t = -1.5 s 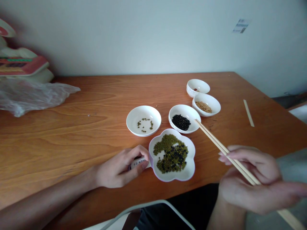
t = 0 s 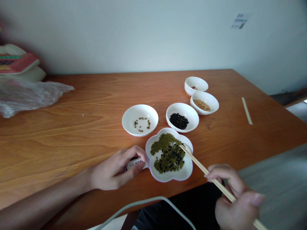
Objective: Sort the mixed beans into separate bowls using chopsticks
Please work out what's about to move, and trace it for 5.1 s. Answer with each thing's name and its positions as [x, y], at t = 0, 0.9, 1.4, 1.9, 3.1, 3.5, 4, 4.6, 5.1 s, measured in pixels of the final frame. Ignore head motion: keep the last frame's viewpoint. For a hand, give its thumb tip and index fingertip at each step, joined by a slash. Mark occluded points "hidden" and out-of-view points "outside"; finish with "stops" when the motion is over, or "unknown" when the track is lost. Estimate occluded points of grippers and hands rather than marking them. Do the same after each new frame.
pair of wooden chopsticks: [221, 187] [217, 188] [237, 160] hidden [193, 187] [194, 188] [197, 186] [233, 160] [197, 193]
right hand: [263, 202]/[208, 180] [249, 197]/[207, 183] outside/[238, 164] unknown

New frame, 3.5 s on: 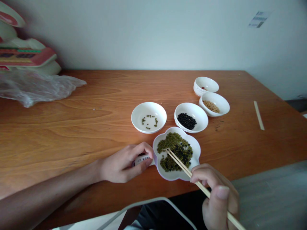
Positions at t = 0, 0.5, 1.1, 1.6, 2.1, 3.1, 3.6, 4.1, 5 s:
pair of wooden chopsticks: [203, 189] [208, 188] [248, 165] [207, 194] [202, 191] [201, 193] [209, 196] [258, 177] [215, 194]
left hand: [149, 163]/[153, 160] [148, 162]/[152, 160] [147, 163]/[152, 161] [148, 163]/[152, 160] [148, 163]/[153, 160] [148, 162]/[152, 160] [148, 162]/[152, 160] [148, 163]/[152, 160] [150, 163]/[161, 137]
right hand: [220, 187]/[193, 185] [258, 213]/[203, 191] outside/[250, 172] outside/[208, 204] [253, 229]/[200, 199] outside/[202, 204] [256, 226]/[200, 199] outside/[264, 184] [258, 213]/[202, 190]

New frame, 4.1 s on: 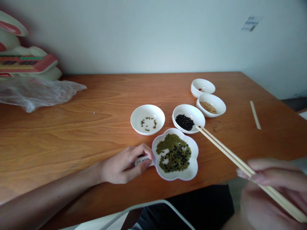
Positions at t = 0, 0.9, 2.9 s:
pair of wooden chopsticks: [251, 174] [211, 192] [244, 171]
left hand: [147, 164]/[151, 161] [149, 164]/[159, 138] [150, 163]/[160, 138]
right hand: outside/[257, 181] [249, 207]/[200, 189] outside/[239, 168]

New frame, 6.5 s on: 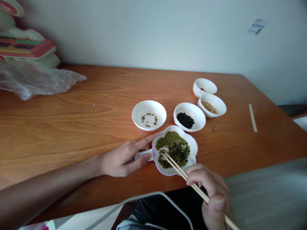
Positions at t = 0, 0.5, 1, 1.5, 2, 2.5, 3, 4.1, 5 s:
pair of wooden chopsticks: [199, 190] [204, 189] [207, 193] [210, 196] [232, 195] [219, 193] [202, 193] hidden [203, 190]
right hand: [224, 209]/[189, 190] [249, 220]/[197, 191] unknown

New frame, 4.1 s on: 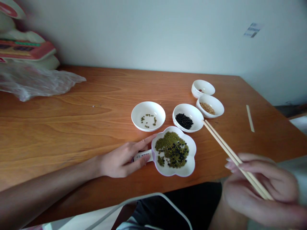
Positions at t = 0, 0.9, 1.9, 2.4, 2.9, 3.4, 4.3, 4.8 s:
pair of wooden chopsticks: hidden [201, 189] [206, 188] [234, 175] [216, 196] [209, 193] [205, 192] [219, 182]

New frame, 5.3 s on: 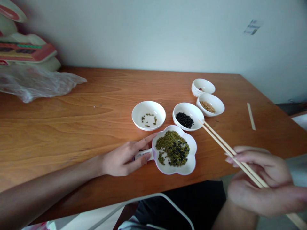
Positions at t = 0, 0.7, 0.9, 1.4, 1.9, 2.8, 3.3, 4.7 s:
pair of wooden chopsticks: [248, 172] [225, 189] [231, 192] [227, 193] [218, 192] [227, 187] [247, 168] [227, 191]
right hand: [260, 171]/[208, 157] [244, 183]/[203, 186] [267, 196]/[217, 190] [258, 194]/[208, 192] [234, 192]/[196, 189] [292, 216]/[213, 183] outside/[232, 155] [239, 185]/[200, 187]

